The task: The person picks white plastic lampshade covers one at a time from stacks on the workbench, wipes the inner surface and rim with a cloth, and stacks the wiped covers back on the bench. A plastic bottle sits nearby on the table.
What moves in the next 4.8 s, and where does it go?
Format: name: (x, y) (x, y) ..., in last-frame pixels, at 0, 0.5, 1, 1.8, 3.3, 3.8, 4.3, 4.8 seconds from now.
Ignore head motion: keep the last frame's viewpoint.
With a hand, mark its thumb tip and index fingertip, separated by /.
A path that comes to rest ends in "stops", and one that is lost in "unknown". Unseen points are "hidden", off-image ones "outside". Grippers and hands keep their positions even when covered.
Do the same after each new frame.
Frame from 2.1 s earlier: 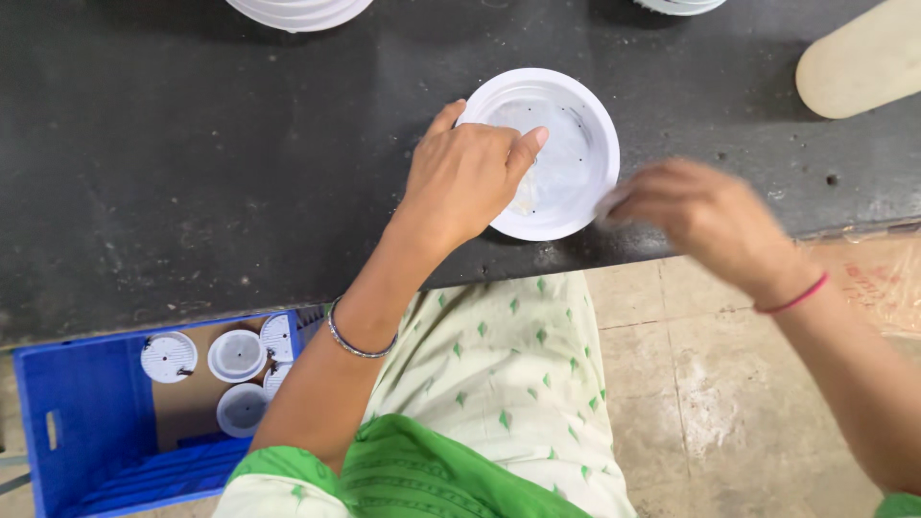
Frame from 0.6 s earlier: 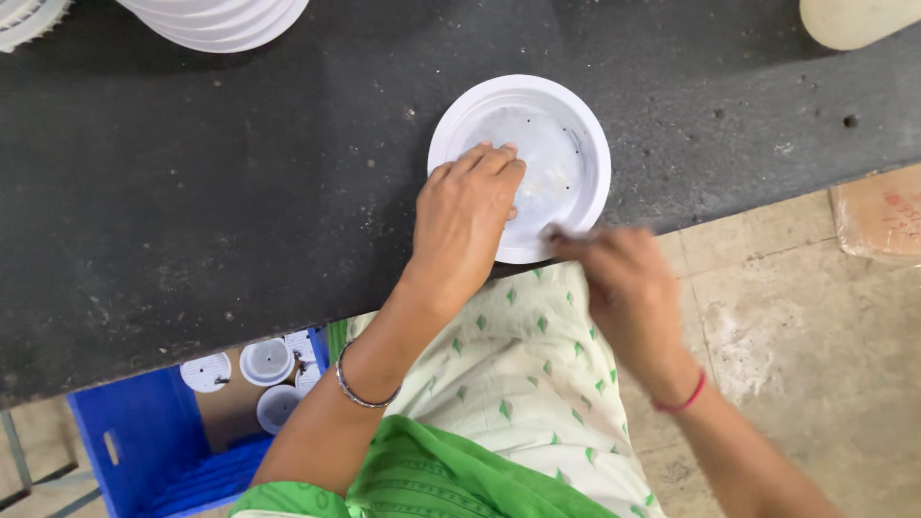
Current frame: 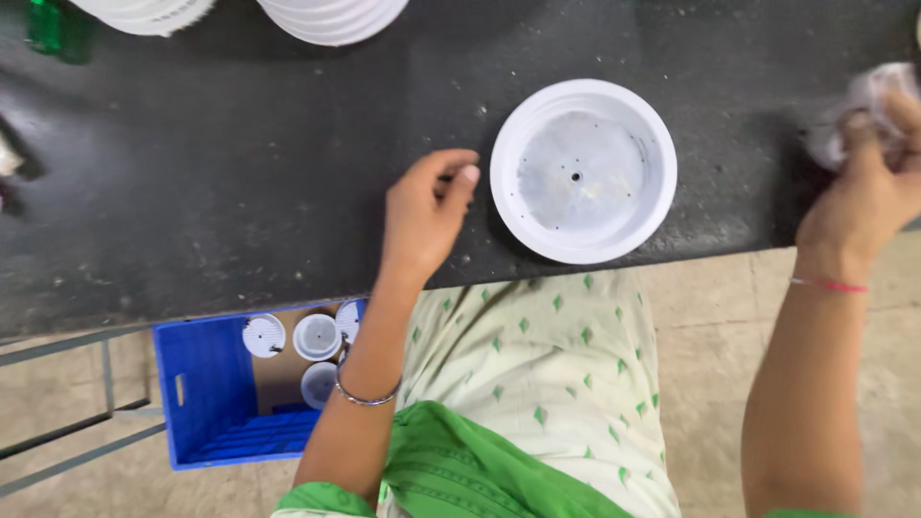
small pale crumpled cloth: (863, 115) (846, 120) (828, 115) (830, 115) (824, 116) (826, 115) (829, 115) (833, 111)
white plastic lampshade cover: (583, 171) (611, 23) outside outside outside outside outside hidden
white plastic lampshade cover: hidden outside outside outside outside outside outside (553, 132)
left hand: (471, 172)/(467, 159) (509, 33)/(502, 45) outside outside outside outside outside (473, 151)/(467, 139)
right hand: (853, 116)/(884, 95) (833, 122)/(865, 103) (817, 118)/(840, 97) (817, 113)/(837, 94) (814, 112)/(835, 93) stops

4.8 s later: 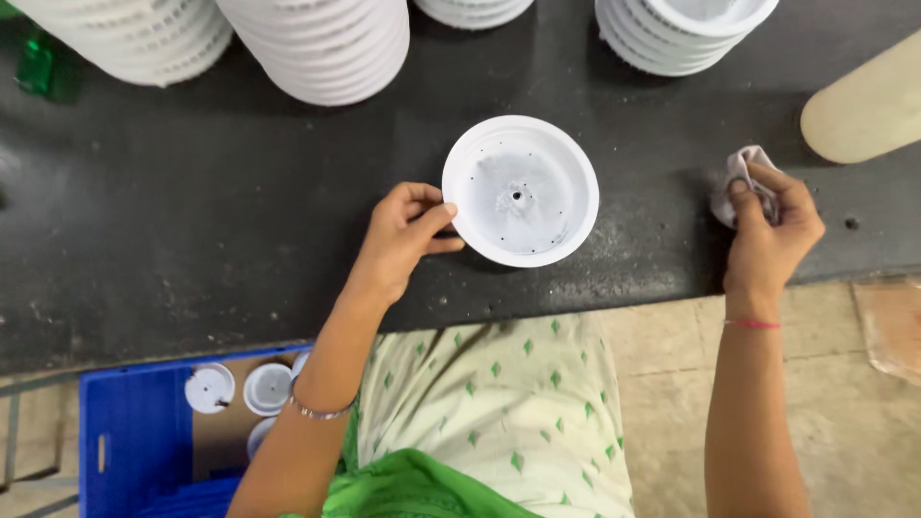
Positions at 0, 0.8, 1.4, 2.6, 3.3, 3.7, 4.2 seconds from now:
small pale crumpled cloth: (745, 186) (591, 152) (519, 110) hidden (510, 273) (633, 220) (591, 224)
left hand: (447, 204)/(442, 194) (555, 260)/(543, 216) (565, 260)/(547, 216) (483, 161)/(490, 160) (515, 191)/(505, 196) (511, 216)/(515, 194) (520, 224)/(517, 207)
right hand: (735, 182)/(747, 166) (603, 173)/(586, 153) (532, 138)/(511, 117) (498, 233)/(462, 227) (555, 293)/(513, 282) (670, 225)/(634, 223) (612, 240)/(588, 227)

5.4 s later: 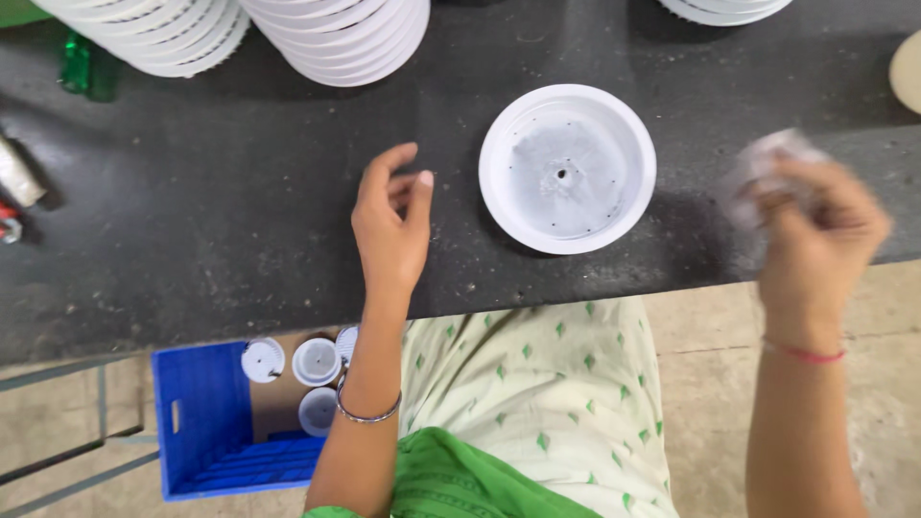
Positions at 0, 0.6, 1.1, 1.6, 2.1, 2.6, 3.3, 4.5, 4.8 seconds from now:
small pale crumpled cloth: (774, 173) (789, 162) (780, 156) (776, 152) (776, 151) (771, 155) (777, 155) (578, 74) (548, 64)
white plastic lampshade cover: (567, 168) (592, 146) outside outside outside stops
white plastic lampshade cover: outside outside outside outside outside outside outside (536, 155) (541, 155)
left hand: (424, 174)/(411, 149) (513, 153)/(505, 155) outside outside outside outside outside (621, 247)/(577, 181) (620, 239)/(579, 176)
right hand: (762, 188)/(765, 170) (776, 172)/(798, 151) (769, 159)/(791, 138) (765, 158)/(785, 139) (766, 153)/(787, 130) (759, 162)/(775, 139) (767, 159)/(784, 140) (588, 92)/(567, 78) (547, 75)/(535, 58)

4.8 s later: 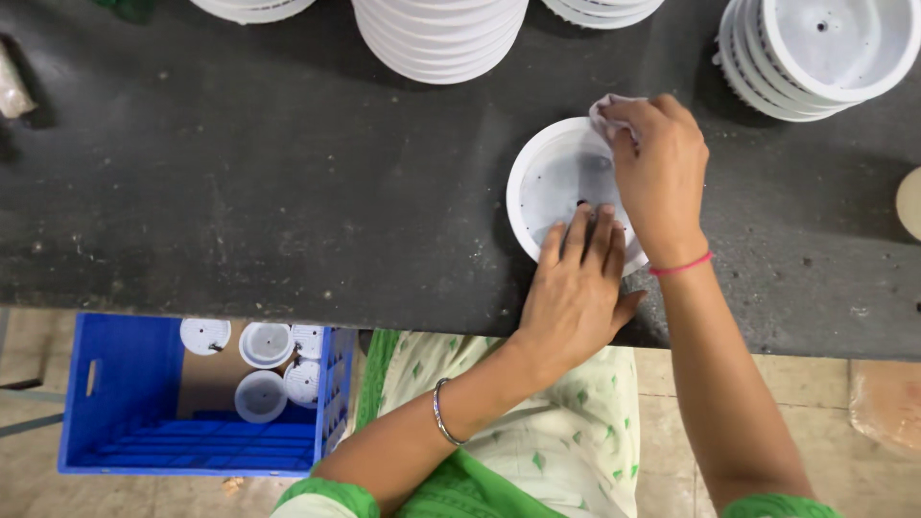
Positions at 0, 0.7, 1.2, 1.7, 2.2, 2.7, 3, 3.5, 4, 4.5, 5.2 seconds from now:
small pale crumpled cloth: (612, 117) (500, 188) (558, 290) (653, 145) (617, 279) (576, 290) (607, 324) (774, 223) (761, 218) (769, 216) (742, 203)
white plastic lampshade cover: (584, 199) (596, 190) (607, 216) (602, 216) (604, 216) (604, 213) (605, 218) (640, 180) outside outside outside
left hand: (638, 294)/(613, 226) (630, 296)/(624, 247) (536, 291)/(528, 286) (595, 261)/(592, 244) (590, 257)/(595, 222) (588, 249)/(596, 212) (516, 210)/(514, 182) (600, 238)/(614, 227) outside outside (501, 165)/(513, 134)
right hand: (607, 126)/(601, 108) (532, 208)/(500, 200) (603, 310)/(565, 295) (672, 177)/(647, 171) (632, 312)/(617, 285) (588, 328)/(572, 302) (619, 353)/(609, 327) (772, 220)/(792, 202) (757, 216)/(774, 199) (762, 215)/(780, 197) (733, 206)/(753, 187)

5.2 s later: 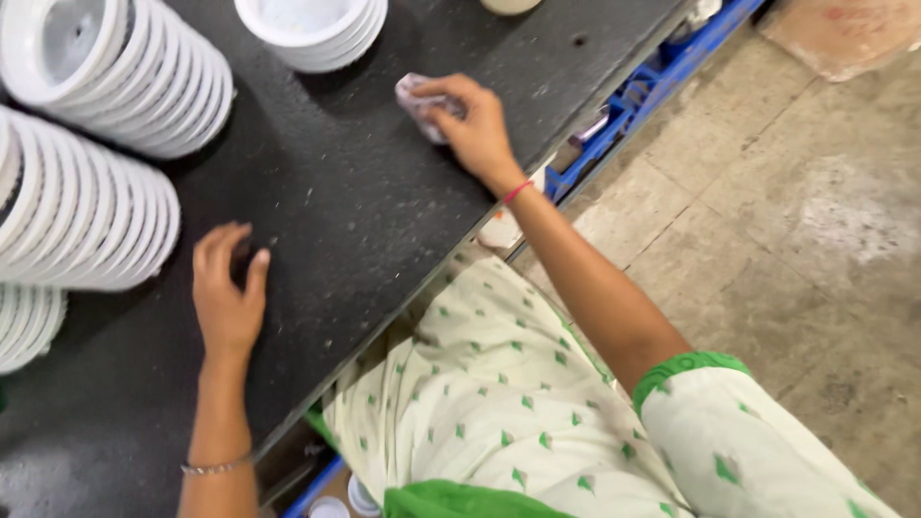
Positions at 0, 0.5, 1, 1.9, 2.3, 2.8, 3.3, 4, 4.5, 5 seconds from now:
small pale crumpled cloth: (426, 105) (400, 111) (408, 99) (445, 91) (444, 97) (439, 108) (441, 113) (456, 113) (468, 109) (459, 103)
left hand: (264, 256)/(246, 232) (288, 179)/(272, 168) (270, 227)/(259, 219) (278, 234)/(272, 228) (281, 240)/(272, 232) (277, 251)/(270, 241) (280, 257)/(276, 248) (285, 252)/(282, 245) (285, 248)/(285, 240) unknown
right hand: (425, 112)/(417, 90) (399, 121)/(392, 100) (416, 105)/(413, 92) (439, 93)/(436, 72) (438, 100)/(438, 86) (434, 110)/(432, 96) (436, 119)/(431, 103) (454, 119)/(450, 99) (463, 111)/(460, 93) (452, 106)/(450, 86)

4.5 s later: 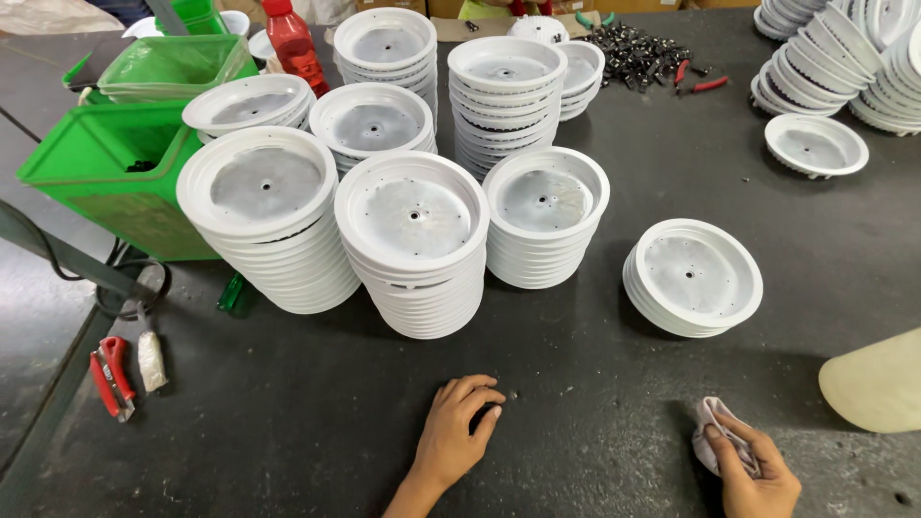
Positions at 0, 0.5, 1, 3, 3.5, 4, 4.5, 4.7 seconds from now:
small pale crumpled cloth: (718, 436) (721, 432) (719, 433) (729, 449) (736, 447) (731, 446) stops
left hand: (496, 411)/(500, 403) (206, 295)/(143, 236) (368, 360)/(314, 298) unknown
right hand: (712, 433)/(720, 416) (713, 429)/(722, 412) (715, 430)/(719, 412) (722, 446)/(729, 431) (730, 443)/(737, 427) (727, 439)/(733, 423) stops

